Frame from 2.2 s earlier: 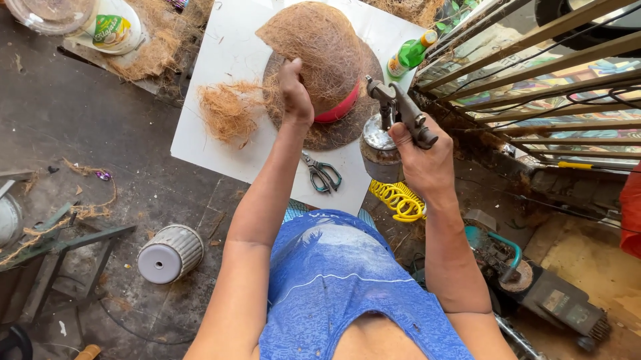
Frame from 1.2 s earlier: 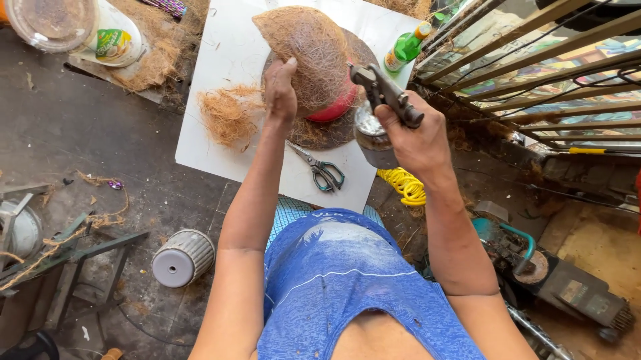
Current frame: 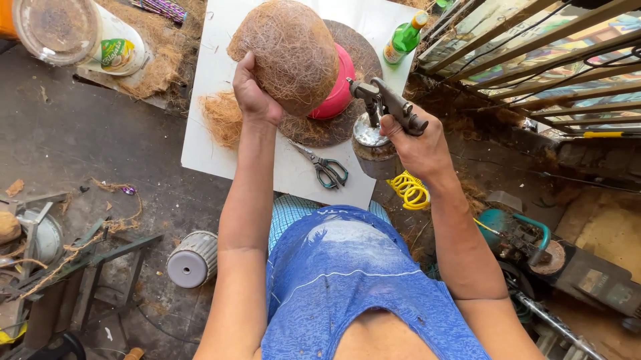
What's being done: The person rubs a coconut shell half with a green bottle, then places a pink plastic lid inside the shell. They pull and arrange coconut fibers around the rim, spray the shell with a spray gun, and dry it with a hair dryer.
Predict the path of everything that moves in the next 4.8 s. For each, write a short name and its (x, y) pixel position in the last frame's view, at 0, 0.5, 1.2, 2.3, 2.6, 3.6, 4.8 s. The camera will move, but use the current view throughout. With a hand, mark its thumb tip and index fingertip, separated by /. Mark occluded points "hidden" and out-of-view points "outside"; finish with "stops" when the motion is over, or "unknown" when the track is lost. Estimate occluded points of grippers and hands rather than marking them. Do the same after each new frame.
coconut fiber shell: (286, 54) (289, 59) (287, 61) (282, 35) (289, 31) (307, 84) (370, 88)
metal spray gun with canister: (380, 122) (372, 116) (360, 117) (392, 99) (401, 84) hidden outside
left hand: (253, 54)/(265, 51) (254, 55)/(266, 50) (270, 66)/(279, 58) (284, 69)/(285, 72) (291, 74)/(292, 80) (262, 78)/(290, 57) (325, 83)/(350, 63)
right hand: (382, 117)/(383, 125) (372, 112)/(377, 104) (357, 117)/(367, 120) (387, 96)/(401, 100) (411, 67)/(413, 84) unknown

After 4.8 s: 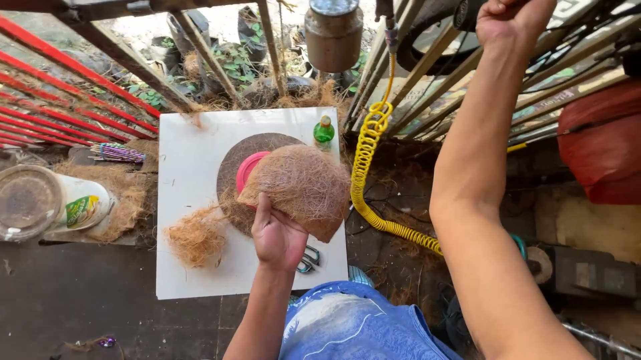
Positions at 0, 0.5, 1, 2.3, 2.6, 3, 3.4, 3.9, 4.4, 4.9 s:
coconut fiber shell: (301, 188) (300, 198) (331, 195) (178, 277) (169, 282) (174, 289) (168, 295) (172, 284) (176, 267) (171, 260)
black hair dryer: (471, 14) (501, 21) (553, 32) (251, 266) (230, 272) (241, 276) (246, 269) (251, 259) (256, 245) (242, 254)
left hand: (262, 197)/(278, 174) (259, 208)/(282, 184) (287, 191)/(315, 172) (143, 289)/(170, 251) (125, 305)/(156, 259) (131, 306)/(163, 261) (123, 312)/(158, 262) (123, 306)/(163, 254) (133, 285)/(171, 241) (126, 278)/(165, 239)

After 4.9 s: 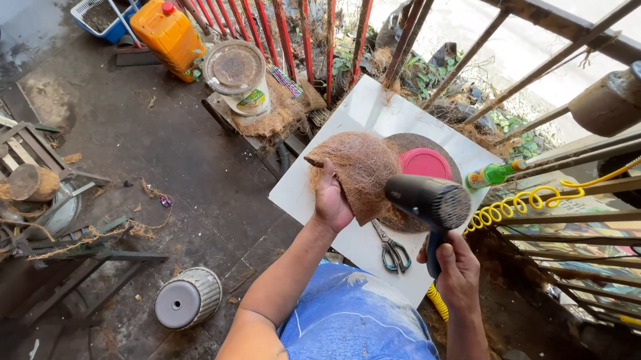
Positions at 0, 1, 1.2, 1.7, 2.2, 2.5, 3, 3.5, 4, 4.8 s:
coconut fiber shell: (359, 171) (353, 164) (355, 165) (353, 175) (355, 179) (356, 177) (354, 177) (356, 169) (346, 162) (353, 162)
black hair dryer: (430, 205) (432, 199) (435, 192) (419, 195) (412, 197) (421, 192) (403, 195) (440, 182) (398, 183) (425, 184)
left hand: (326, 159)/(363, 154) (316, 154)/(352, 144) (323, 154)/(357, 147) (330, 163)/(363, 159) (332, 164)/(369, 164) (336, 167)/(370, 167) (338, 163)/(370, 164) (322, 155)/(356, 150) (329, 157)/(363, 152) (333, 158)/(357, 149)
right hand: (447, 244)/(431, 232) (446, 237)/(429, 225) (447, 235)/(429, 222) (432, 235)/(414, 228) (425, 235)/(411, 226) (433, 231)/(416, 224) (418, 231)/(406, 221) (447, 223)/(430, 210) (414, 220)/(398, 212) (434, 224)/(416, 216)

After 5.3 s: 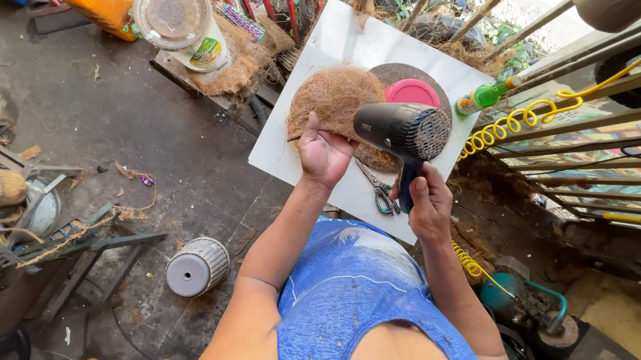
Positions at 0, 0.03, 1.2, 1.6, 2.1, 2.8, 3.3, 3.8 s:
coconut fiber shell: (335, 103) (336, 103) (342, 114) (343, 117) (344, 118) (343, 122) (326, 115) (358, 113)
black hair dryer: (404, 134) (405, 132) (441, 109) (448, 109) (430, 109) (405, 108) (393, 135) (475, 114)
left hand: (312, 113)/(336, 98) (312, 113)/(336, 99) (317, 120)/(335, 112) (321, 126)/(335, 126) (322, 126)/(332, 131) (329, 119)/(346, 118) (298, 112)/(326, 97) (315, 112)/(342, 97)
right hand: (419, 177)/(401, 167) (422, 175)/(403, 166) (458, 161)/(432, 145) (462, 159)/(438, 144) unknown

